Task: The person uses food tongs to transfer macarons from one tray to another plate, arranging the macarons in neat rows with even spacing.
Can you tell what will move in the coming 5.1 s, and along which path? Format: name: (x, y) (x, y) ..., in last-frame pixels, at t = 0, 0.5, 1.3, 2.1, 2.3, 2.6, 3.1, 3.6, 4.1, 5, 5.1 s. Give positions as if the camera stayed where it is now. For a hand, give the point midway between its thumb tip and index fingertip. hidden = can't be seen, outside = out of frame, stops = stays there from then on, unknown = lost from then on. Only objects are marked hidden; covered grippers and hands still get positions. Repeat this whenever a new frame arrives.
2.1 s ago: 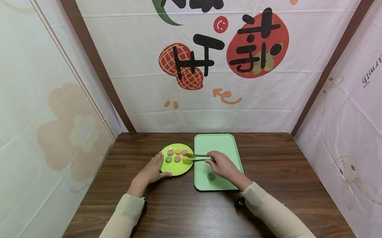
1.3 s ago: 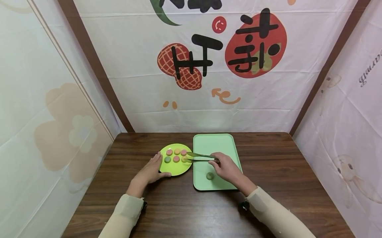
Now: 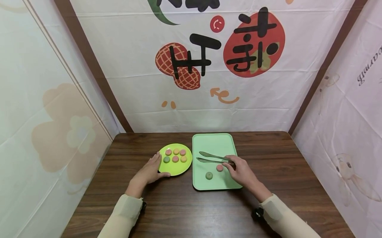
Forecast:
metal food tongs: (215, 159) (218, 161) (223, 169) (224, 174) (224, 173) (224, 174) (224, 173) (222, 170) (218, 166) (208, 162) (206, 162)
green macaron: (209, 175) (209, 175) (209, 175) (209, 175) (209, 175) (209, 175) (209, 174) (207, 171) (203, 166) (194, 161) (193, 161)
right hand: (215, 162) (220, 164) (224, 171) (224, 175) (224, 175) (225, 175) (225, 175) (222, 172) (219, 168) (208, 164) (207, 164)

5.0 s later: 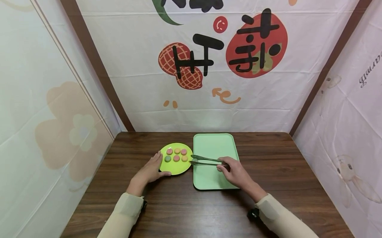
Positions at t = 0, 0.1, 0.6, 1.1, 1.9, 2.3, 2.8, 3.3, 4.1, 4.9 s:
metal food tongs: (209, 162) (208, 161) (200, 160) (193, 160) (184, 163) (180, 163) (180, 165) (181, 166) (180, 163) (202, 158)
green macaron: (195, 161) (194, 161) (187, 160) (180, 159) (172, 162) (169, 164) stops
right hand: (210, 164) (208, 163) (201, 162) (193, 162) (184, 164) (180, 164) (179, 165) (181, 166) (180, 164) (202, 161)

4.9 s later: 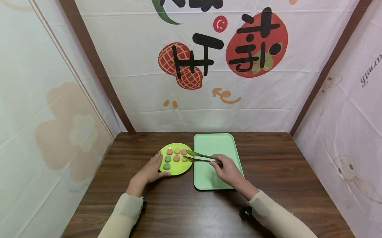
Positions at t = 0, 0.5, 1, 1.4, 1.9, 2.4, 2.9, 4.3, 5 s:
metal food tongs: (202, 158) (215, 158) (228, 161) (233, 164) (237, 168) (237, 169) (237, 169) (226, 164) (215, 162)
pink macaron: (221, 168) (221, 168) (221, 168) (221, 168) (221, 168) (222, 166) (222, 166) (210, 161) (200, 160)
right hand: (202, 161) (216, 161) (227, 163) (233, 166) (237, 170) (237, 171) (237, 171) (226, 166) (215, 164)

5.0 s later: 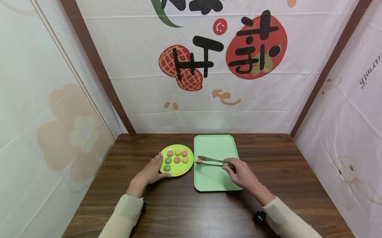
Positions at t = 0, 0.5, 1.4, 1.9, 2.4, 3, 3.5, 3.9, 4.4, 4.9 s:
metal food tongs: (215, 163) (208, 162) (196, 164) (192, 165) (191, 165) (193, 163) (200, 163) (210, 161) (221, 160) (231, 160)
pink macaron: (200, 161) (194, 161) (181, 164) (177, 166) stops
right hand: (215, 165) (208, 164) (196, 165) (191, 166) (189, 166) (191, 166) (201, 164) (210, 162) (221, 162) (231, 162)

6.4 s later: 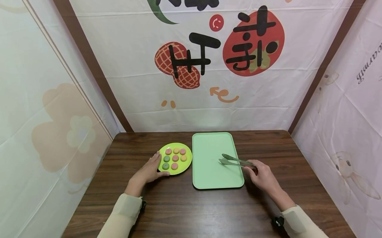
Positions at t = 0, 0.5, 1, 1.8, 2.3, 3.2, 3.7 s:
metal food tongs: (237, 162) (236, 161) (231, 160) (217, 159) (210, 158) (198, 160) (197, 161)
green macaron: (224, 161) (223, 160) (217, 159) (204, 158) (197, 158) (186, 161) (184, 163)
right hand: (238, 166) (237, 165) (231, 163) (218, 161) (211, 160) (198, 161) (195, 162)

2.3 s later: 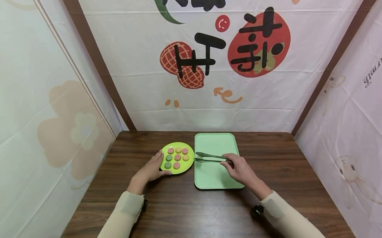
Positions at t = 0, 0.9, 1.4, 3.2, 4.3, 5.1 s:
metal food tongs: (213, 159) (201, 160) (199, 161) (198, 161) (202, 159) (227, 155)
green macaron: (200, 158) (188, 160) (186, 163) stops
right hand: (213, 160) (200, 161) (198, 162) (196, 161) (201, 160) (227, 157)

